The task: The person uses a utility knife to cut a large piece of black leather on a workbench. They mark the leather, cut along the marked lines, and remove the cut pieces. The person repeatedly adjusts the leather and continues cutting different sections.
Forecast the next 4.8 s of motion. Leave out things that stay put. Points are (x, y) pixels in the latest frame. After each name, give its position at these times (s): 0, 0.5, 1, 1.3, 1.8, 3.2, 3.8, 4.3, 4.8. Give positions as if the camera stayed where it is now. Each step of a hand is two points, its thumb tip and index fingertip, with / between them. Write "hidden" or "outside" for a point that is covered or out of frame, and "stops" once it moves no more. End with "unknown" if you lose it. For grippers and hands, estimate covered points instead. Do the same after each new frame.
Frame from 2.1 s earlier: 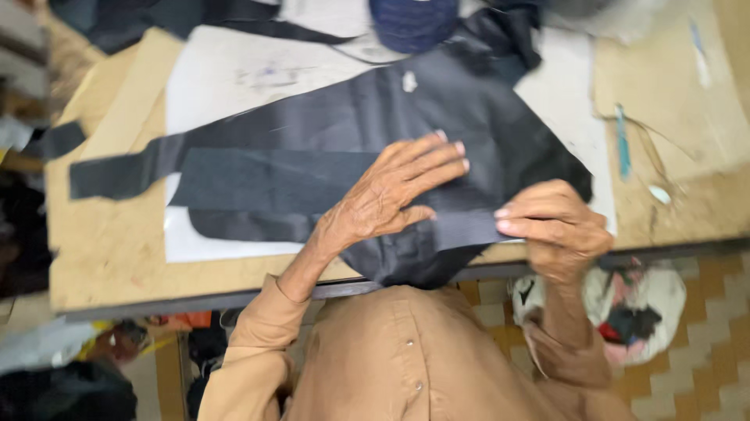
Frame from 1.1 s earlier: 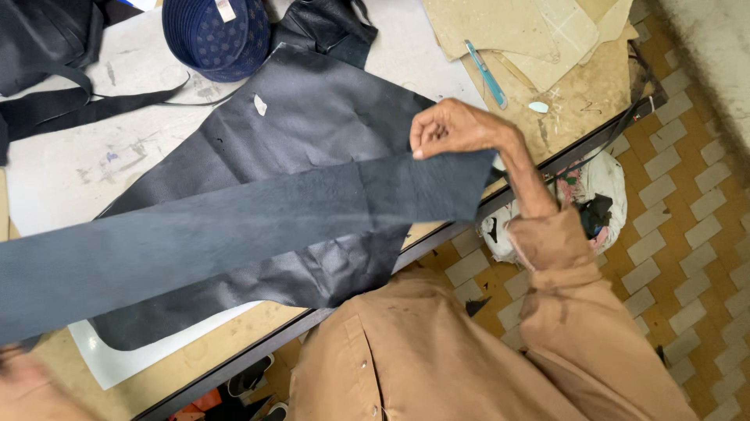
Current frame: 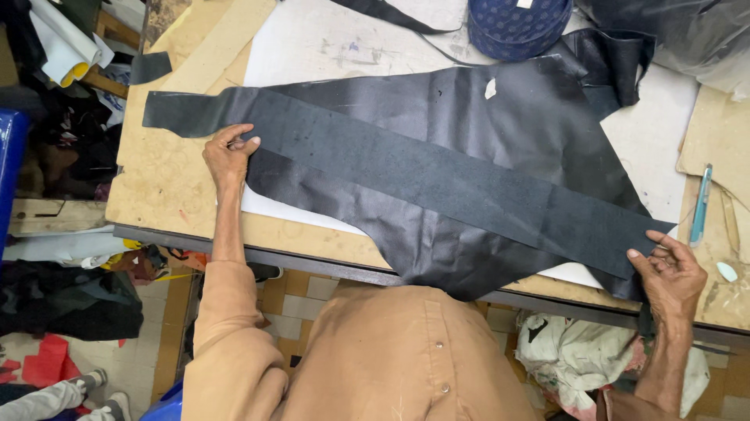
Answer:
long dark grey leather strip: (439, 180) (433, 177) (439, 186) (437, 185) (445, 188) (453, 191) (473, 190) (469, 186) (463, 186)
large black leather piece: (463, 143) (463, 143) (463, 143) (463, 153) (467, 152) (469, 157) (492, 157) (485, 154) (485, 154)
left hand: (256, 140)/(249, 122) (242, 114)/(231, 89) (294, 124)/(282, 98) (275, 114)/(264, 92) (268, 128)/(258, 122) (315, 194)/(302, 146) (295, 153)/(275, 127) (321, 181)/(308, 166) (274, 158)/(257, 136)
right hand: (631, 254)/(648, 238) (630, 259)/(649, 242) (642, 266)/(663, 254) (644, 267)/(678, 269) (664, 246)/(681, 260) (648, 258)/(656, 236) (662, 257)/(687, 247) (648, 248)/(674, 246) (646, 243)/(674, 235)

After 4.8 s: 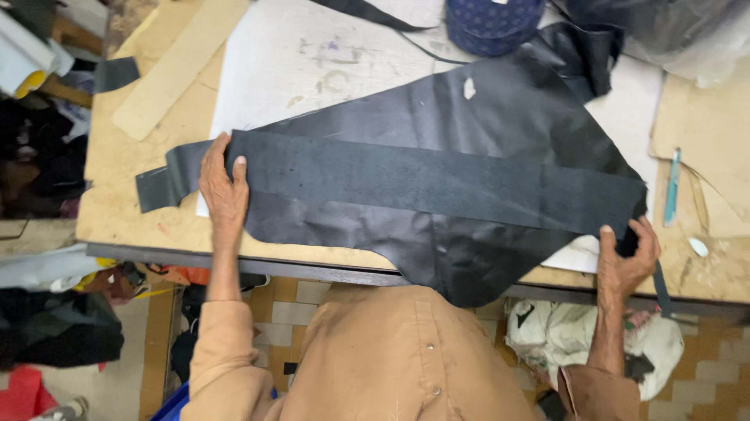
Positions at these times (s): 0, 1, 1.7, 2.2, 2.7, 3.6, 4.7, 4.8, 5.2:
long dark grey leather strip: (434, 181) (472, 193) (478, 185) (482, 186) (427, 183) (459, 187) (436, 188) stops
teal utility knife: (673, 187) (690, 204) (737, 212) (738, 259) (732, 259) (730, 266) (660, 225) (658, 222) (646, 227)
left hand: (244, 160)/(225, 139) (331, 161)/(319, 139) (628, 243)/(636, 216) (642, 236)/(646, 217) (550, 169)/(545, 160) (609, 226)/(608, 212) (623, 231)/(646, 199) (622, 235)/(647, 199) (616, 234)/(645, 200)
right hand: (605, 227)/(629, 219) (675, 230)/(693, 221) (723, 217)/(719, 214) (729, 255)/(721, 248) (723, 255)/(715, 249) (739, 261)/(711, 253) (659, 213)/(665, 204) (656, 212)/(662, 205) (644, 209)/(651, 200)

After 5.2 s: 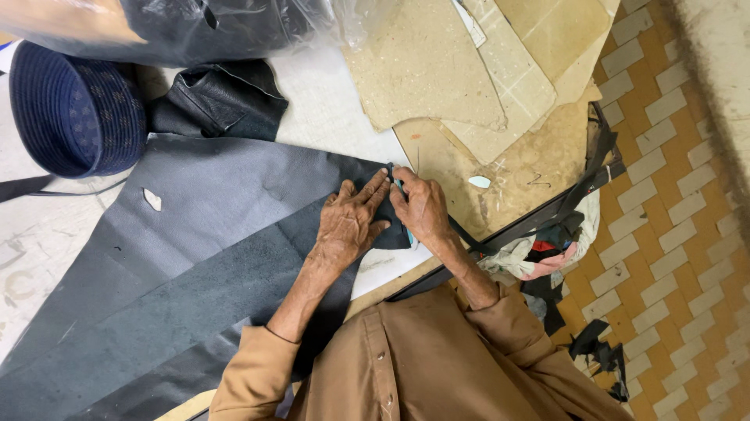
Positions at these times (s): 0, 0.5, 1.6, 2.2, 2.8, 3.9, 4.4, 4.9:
teal utility knife: (404, 205) (423, 275) (411, 237) (464, 211) (420, 252) (474, 271) (545, 368) (452, 208)
black leather scrap with thin tail: hidden (418, 223) (418, 223) (426, 219) (441, 214) (454, 239) hidden hidden
left hand: (384, 230)/(385, 181) (385, 231)/(384, 181) (368, 248)/(377, 223) (373, 245)/(386, 224) (371, 252)/(387, 229) (371, 257)/(374, 232) (358, 263)/(356, 243) (354, 259)/(347, 235)
right hand: (393, 187)/(395, 172) (418, 276)/(416, 254) (394, 247)/(373, 251) (437, 215)/(423, 219) (421, 243)/(416, 240) (462, 268)/(471, 264) (531, 359)/(543, 356) (450, 208)/(443, 198)

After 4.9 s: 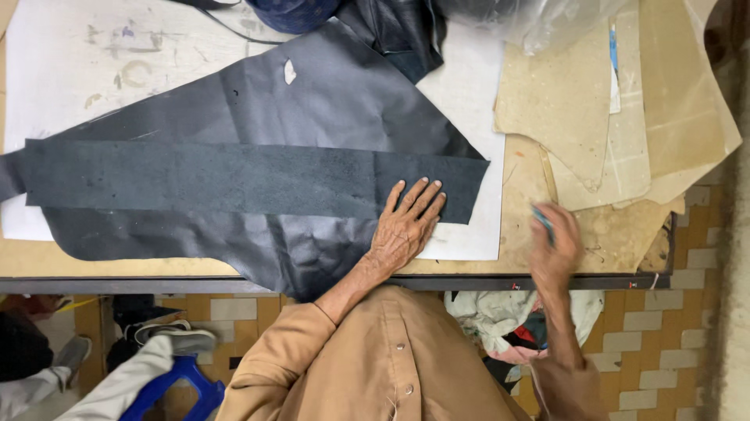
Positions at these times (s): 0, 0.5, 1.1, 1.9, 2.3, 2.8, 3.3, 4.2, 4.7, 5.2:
teal utility knife: (543, 222) (426, 149) (428, 152) (364, 218) (348, 220) (376, 225) (493, 241) (380, 150) (382, 150) (454, 159)
left hand: (434, 220)/(443, 196) (424, 212)/(421, 186) (370, 207)/(372, 175) (338, 198)/(369, 192) (343, 199)/(370, 193) (343, 209)/(373, 199) (346, 196)/(374, 200) (383, 212)/(379, 193) (383, 217)/(384, 204) (379, 213)/(411, 184)
right hand: (539, 223)/(540, 210) (430, 149)/(427, 136) (432, 153)/(429, 141) (373, 227)/(353, 210) (344, 230)/(317, 217) (363, 241)/(333, 221) (494, 246)/(461, 226) (352, 155)/(339, 144) (345, 157)/(335, 144) (427, 163)/(411, 149)

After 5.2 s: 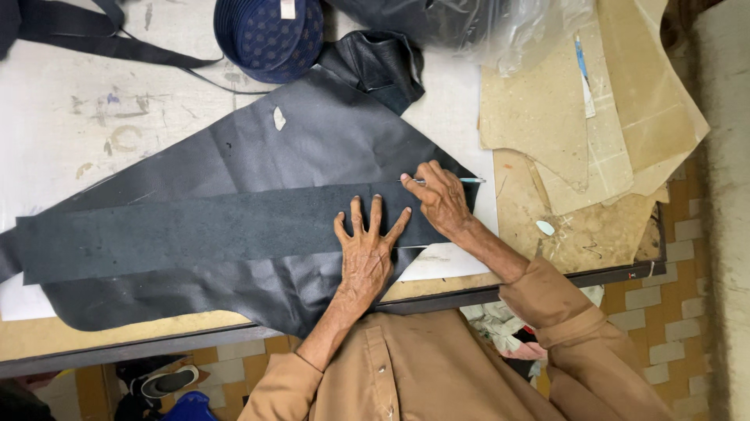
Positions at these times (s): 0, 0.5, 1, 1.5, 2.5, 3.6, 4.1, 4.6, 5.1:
teal utility knife: (445, 180) (506, 183) (478, 168) (426, 122) (383, 198) (233, 189) (251, 191) (380, 186) (403, 139)
left hand: (381, 241)/(408, 210) (380, 237)/(415, 206) (385, 239)/(404, 208) (385, 238)/(387, 207) (234, 242)/(220, 227) (262, 246)/(252, 233) (263, 246)/(252, 228) stops
right hand: (419, 186)/(403, 176) (482, 179)/(466, 178) (464, 171)/(474, 155) (415, 136)/(423, 112) (382, 198)/(386, 201) (208, 198)/(191, 195) (217, 204)/(202, 193) (358, 193)/(335, 182) (366, 145)/(398, 106)

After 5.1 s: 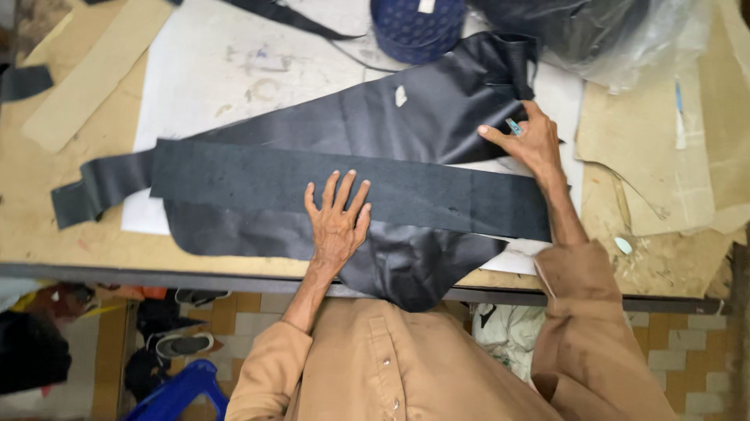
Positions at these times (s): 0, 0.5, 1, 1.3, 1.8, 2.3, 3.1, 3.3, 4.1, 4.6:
large black leather piece: (381, 146) (369, 126) (360, 120) stops
teal utility knife: (518, 130) (500, 107) (362, 162) (294, 147) (223, 136) (227, 141) (345, 155) (400, 149) (520, 201) (481, 169)
crumpled black leather piece: (506, 61) (509, 45) (499, 39) stops
left hand: (368, 206)/(367, 182) (367, 206)/(364, 182) (313, 201)/(310, 176) (205, 176)/(191, 159) (210, 181)/(183, 157) (217, 184)/(189, 155) (224, 180)/(199, 156) (226, 180)/(201, 156) (239, 185)/(213, 163) (199, 185)/(171, 167)
right hand: (482, 130)/(518, 99) (462, 84)/(508, 45) (362, 167)/(359, 149) (290, 149)/(283, 138) (206, 146)/(182, 131) (201, 152)/(183, 136) (323, 159)/(303, 146) (377, 156)/(357, 144) (515, 205)/(517, 197) (477, 174)/(473, 164)

